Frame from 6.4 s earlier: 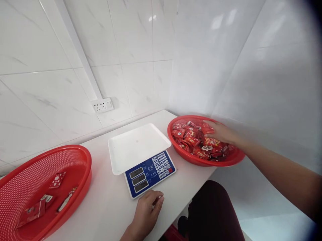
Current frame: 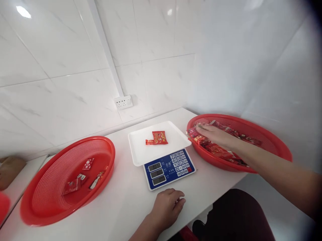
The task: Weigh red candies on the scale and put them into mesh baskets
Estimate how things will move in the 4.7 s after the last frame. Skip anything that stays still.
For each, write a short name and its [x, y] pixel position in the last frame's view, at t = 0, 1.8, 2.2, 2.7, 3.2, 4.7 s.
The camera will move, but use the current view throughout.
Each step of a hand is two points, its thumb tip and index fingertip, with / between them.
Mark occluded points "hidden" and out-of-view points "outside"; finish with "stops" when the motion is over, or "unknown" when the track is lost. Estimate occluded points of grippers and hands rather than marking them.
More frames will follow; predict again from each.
green and pink candy packet: [193, 132] [148, 137] stops

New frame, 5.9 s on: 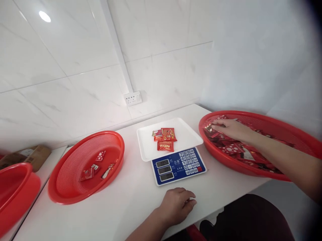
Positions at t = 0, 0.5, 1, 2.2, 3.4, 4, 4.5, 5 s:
red packet with large gold characters: [210, 129] [164, 136] [164, 136] [164, 136] [164, 136] [164, 136] [164, 136] hidden
dark red candy packet: hidden [179, 129] [196, 193] [223, 176] hidden hidden hidden hidden
red mesh basket: hidden hidden hidden hidden hidden [62, 169] [99, 156] [101, 156]
left hand: [194, 203]/[197, 198] [192, 200]/[193, 196] [199, 202]/[196, 190] [199, 203]/[196, 194] [195, 200]/[195, 196] [90, 169]/[80, 167] [134, 153]/[127, 147] [179, 146]/[175, 134]
right hand: [209, 126]/[207, 127] [173, 129]/[169, 125] [199, 194]/[192, 178] [229, 171]/[224, 171] [232, 144]/[227, 138] [188, 193]/[186, 196] stops

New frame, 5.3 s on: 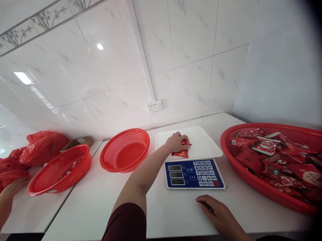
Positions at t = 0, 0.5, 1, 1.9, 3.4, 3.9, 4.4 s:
square red patterned snack packet: [186, 142] [183, 143] [185, 148] [140, 141] [141, 149] stops
red packet with large gold characters: hidden hidden [180, 147] hidden [136, 154] stops
left hand: [191, 147]/[188, 139] [189, 148]/[185, 140] [185, 158]/[187, 144] [144, 144]/[139, 132] [187, 184]/[188, 176] [189, 185]/[192, 182] [189, 186]/[193, 186]

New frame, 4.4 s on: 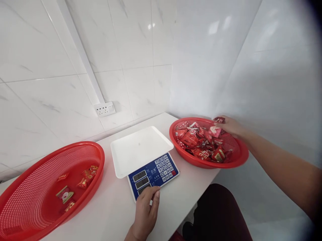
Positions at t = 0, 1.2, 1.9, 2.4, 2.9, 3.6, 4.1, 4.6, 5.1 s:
pink and white candy packet: [215, 131] [141, 154] stops
small maroon and white candy packet: [219, 120] [145, 142] stops
red and cream snack packet: [219, 155] [219, 155] [219, 155] [219, 155] [209, 142] [136, 146] stops
left hand: [157, 193]/[160, 190] [158, 193]/[162, 191] [159, 194]/[162, 192] [161, 194]/[165, 193] [161, 195]/[165, 194] [162, 196]/[166, 196] [183, 223]/[181, 210] [178, 216]/[177, 205] [175, 210]/[177, 203]
right hand: [212, 122]/[212, 120] [141, 135]/[143, 134] [174, 128]/[173, 120] unknown

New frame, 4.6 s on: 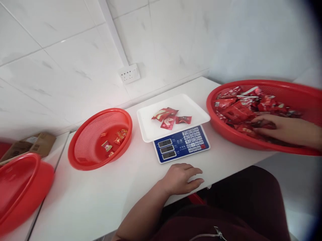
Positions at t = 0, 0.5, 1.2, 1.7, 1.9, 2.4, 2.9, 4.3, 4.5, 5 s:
red and white patterned candy: hidden hidden [266, 128] [274, 116] [268, 107] [191, 113] [199, 168] [159, 124] [165, 125] [258, 136]
left hand: [202, 182]/[202, 174] [199, 177]/[202, 172] [197, 175]/[201, 172] [197, 175]/[201, 172] [198, 178]/[201, 173] [198, 178]/[198, 171] [204, 182]/[198, 175] [158, 127]/[157, 127] [164, 131]/[164, 133] [208, 167]/[206, 171]
right hand: [249, 128]/[249, 123] [292, 111]/[289, 103] [262, 130]/[267, 132] [268, 117]/[279, 123] [267, 108]/[269, 113] [186, 112]/[185, 114] [198, 168]/[197, 171] [200, 162]/[195, 163] [201, 162]/[195, 161] [257, 136]/[250, 145]

